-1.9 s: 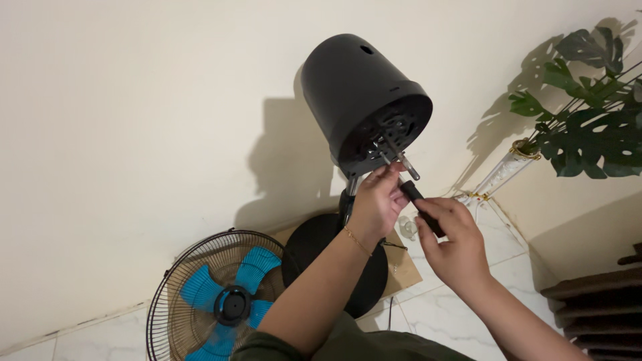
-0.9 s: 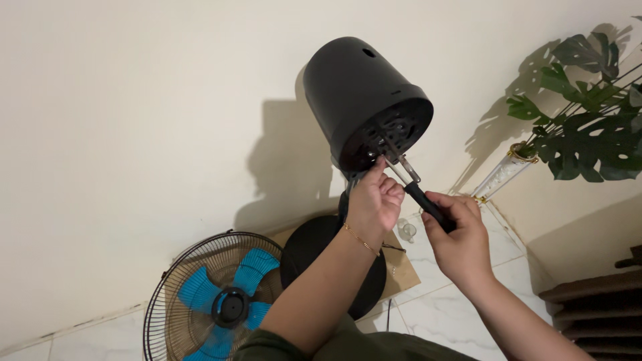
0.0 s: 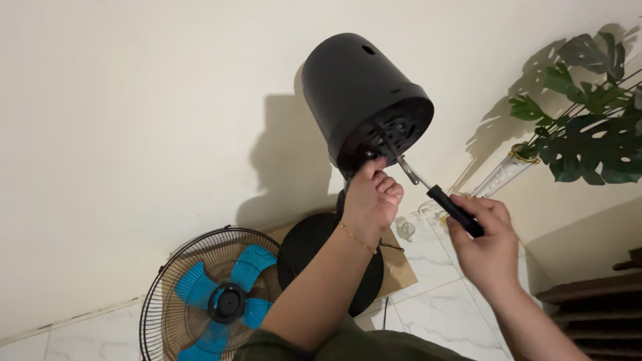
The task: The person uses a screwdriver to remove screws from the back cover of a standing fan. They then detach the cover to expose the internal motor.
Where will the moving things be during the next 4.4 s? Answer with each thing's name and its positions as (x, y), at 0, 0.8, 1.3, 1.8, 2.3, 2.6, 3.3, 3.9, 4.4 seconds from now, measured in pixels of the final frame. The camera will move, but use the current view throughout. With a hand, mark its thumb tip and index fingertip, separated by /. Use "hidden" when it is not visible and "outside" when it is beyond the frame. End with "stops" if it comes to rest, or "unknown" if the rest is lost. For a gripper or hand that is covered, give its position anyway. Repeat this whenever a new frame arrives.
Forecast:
black-handled screwdriver: (441, 199) (478, 252) (479, 282) (459, 267) (434, 253) (428, 247) (427, 243) (427, 245) (421, 244)
left hand: (381, 160)/(377, 168) (402, 228)/(405, 232) (388, 270)/(392, 269) (409, 269)/(411, 262) (423, 254)/(419, 249) (426, 254)/(425, 248) (427, 251)/(419, 235) (421, 262)/(418, 245) (419, 272)/(419, 257)
right hand: (452, 222)/(456, 200) (496, 275)/(486, 258) (495, 299)/(486, 288) (465, 276)/(453, 272) (435, 259)/(427, 258) (430, 253)/(422, 251) (429, 250)/(422, 249) stops

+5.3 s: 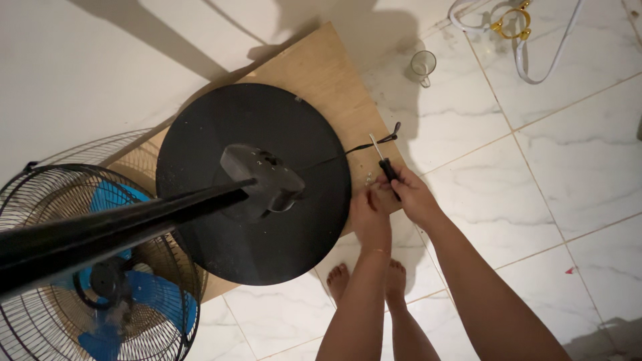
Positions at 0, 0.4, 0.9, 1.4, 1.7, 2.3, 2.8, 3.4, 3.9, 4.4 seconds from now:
black-handled screwdriver: (387, 168) (394, 167) (394, 232) (387, 130) hidden hidden hidden hidden hidden hidden
left hand: (374, 191)/(369, 188) (364, 215)/(363, 206) (277, 276)/(272, 250) outside unknown
right hand: (394, 182)/(382, 168) (396, 179)/(387, 172) (397, 244)/(394, 245) (325, 190)/(325, 160) unknown

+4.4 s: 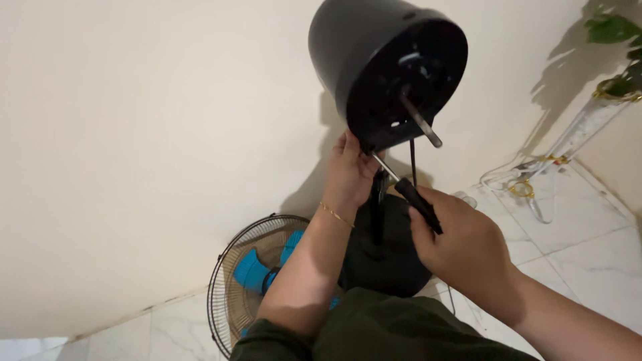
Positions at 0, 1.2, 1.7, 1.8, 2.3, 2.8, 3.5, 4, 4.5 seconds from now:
black-handled screwdriver: (407, 191) (408, 166) (395, 170) (391, 170) (383, 175) (380, 175) (389, 183) (396, 181) (401, 185)
black fan motor housing: (389, 65) (355, 69) (361, 67) (362, 68) (379, 68) (389, 74) (395, 77) (404, 75) (407, 76)
left hand: (350, 133)/(360, 128) (352, 125)/(373, 129) (346, 130)/(364, 131) (344, 133)/(358, 131) (346, 130)/(359, 127) (347, 134)/(355, 130) (355, 140)/(358, 133) (362, 136)/(365, 130) (363, 136)/(367, 130)
right hand: (413, 211)/(415, 185) (416, 197)/(412, 172) (405, 195)/(405, 173) (396, 195)/(402, 173) (385, 200)/(391, 176) (383, 185)/(380, 167) (391, 195)/(397, 195) (405, 197)/(408, 174) (401, 197)/(393, 195)

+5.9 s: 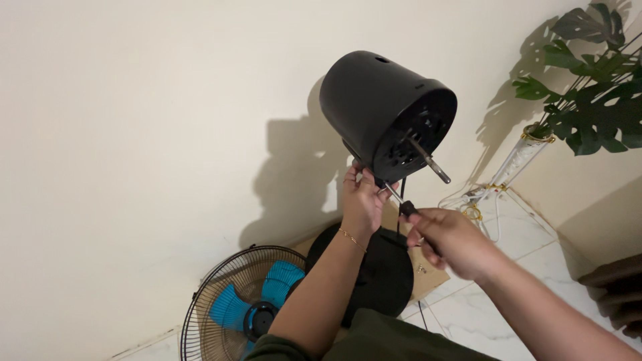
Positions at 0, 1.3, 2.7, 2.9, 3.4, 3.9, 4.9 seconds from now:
black-handled screwdriver: (408, 211) (412, 216) (408, 216) (406, 218) (408, 216) (406, 216) (391, 226)
left hand: (365, 166)/(365, 160) (368, 169)/(366, 162) (390, 194)/(370, 171) (382, 196)/(372, 176) (380, 190)/(384, 181) (386, 195)/(382, 183) (378, 202)/(367, 182)
right hand: (415, 221)/(407, 222) (413, 226)/(411, 229) (428, 218)/(414, 219) (421, 222)/(406, 229) (413, 231)/(414, 218) (411, 236)/(414, 214) (408, 243)/(393, 236)

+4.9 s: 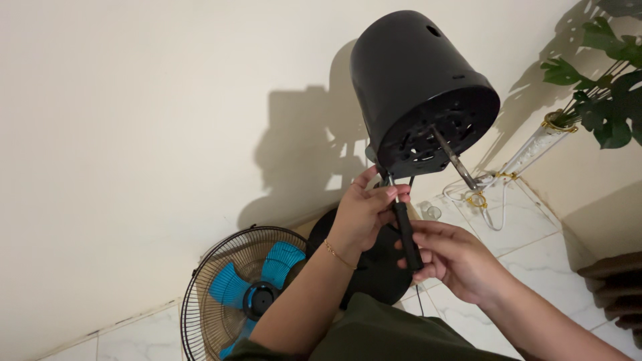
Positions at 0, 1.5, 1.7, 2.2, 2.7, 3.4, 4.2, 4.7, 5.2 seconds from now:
black fan motor housing: (422, 92) (413, 92) (412, 91) (411, 94) (412, 95) (409, 94) (403, 94) (400, 96) (398, 97)
left hand: (391, 191)/(379, 168) (384, 187)/(375, 169) (388, 187)/(375, 173) (381, 187)/(376, 172) (382, 193)/(370, 175) (383, 191)/(369, 175) (379, 194)/(373, 176) (380, 192)/(372, 180) (384, 199)/(376, 184)
right hand: (420, 236)/(403, 227) (420, 232)/(400, 225) (411, 235)/(392, 225) (410, 237)/(390, 232) (411, 238)/(390, 230) (415, 230)/(388, 225) (416, 234)/(391, 229) (408, 242)/(391, 235) (411, 250)/(391, 239)

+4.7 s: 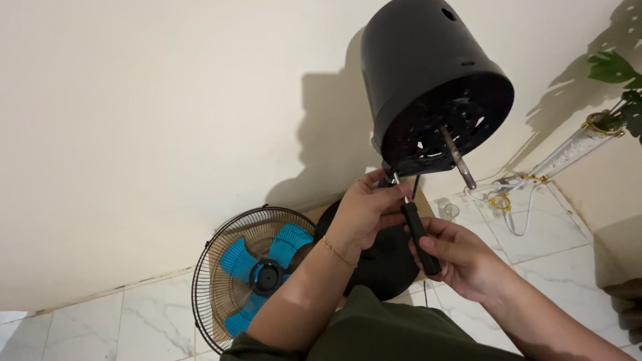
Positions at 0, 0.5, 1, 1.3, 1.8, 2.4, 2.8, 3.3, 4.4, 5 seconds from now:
black-handled screwdriver: (412, 218) (414, 222) (508, 210) (505, 137) (506, 140) (511, 143) (515, 140) (513, 139) (529, 102) (472, 136)
black fan motor housing: (434, 84) (432, 85) (427, 83) (422, 82) (425, 88) (426, 90) (426, 92) (426, 88) (441, 86) (415, 96)
left hand: (402, 184)/(394, 171) (405, 191)/(398, 176) (388, 183)/(366, 152) (389, 159)/(362, 125) (387, 158)/(367, 131) (394, 163)/(373, 132) (397, 166)/(374, 134) (400, 170)/(379, 137) (406, 162)/(391, 130) (376, 166)/(365, 141)
right hand: (425, 239)/(407, 229) (427, 247)/(407, 233) (494, 230)/(483, 214) (476, 139)/(478, 124) (474, 138)/(478, 122) (485, 136)/(486, 119) (489, 132)/(489, 116) (490, 133)/(489, 120) (481, 122)/(519, 75) (435, 153)/(483, 84)

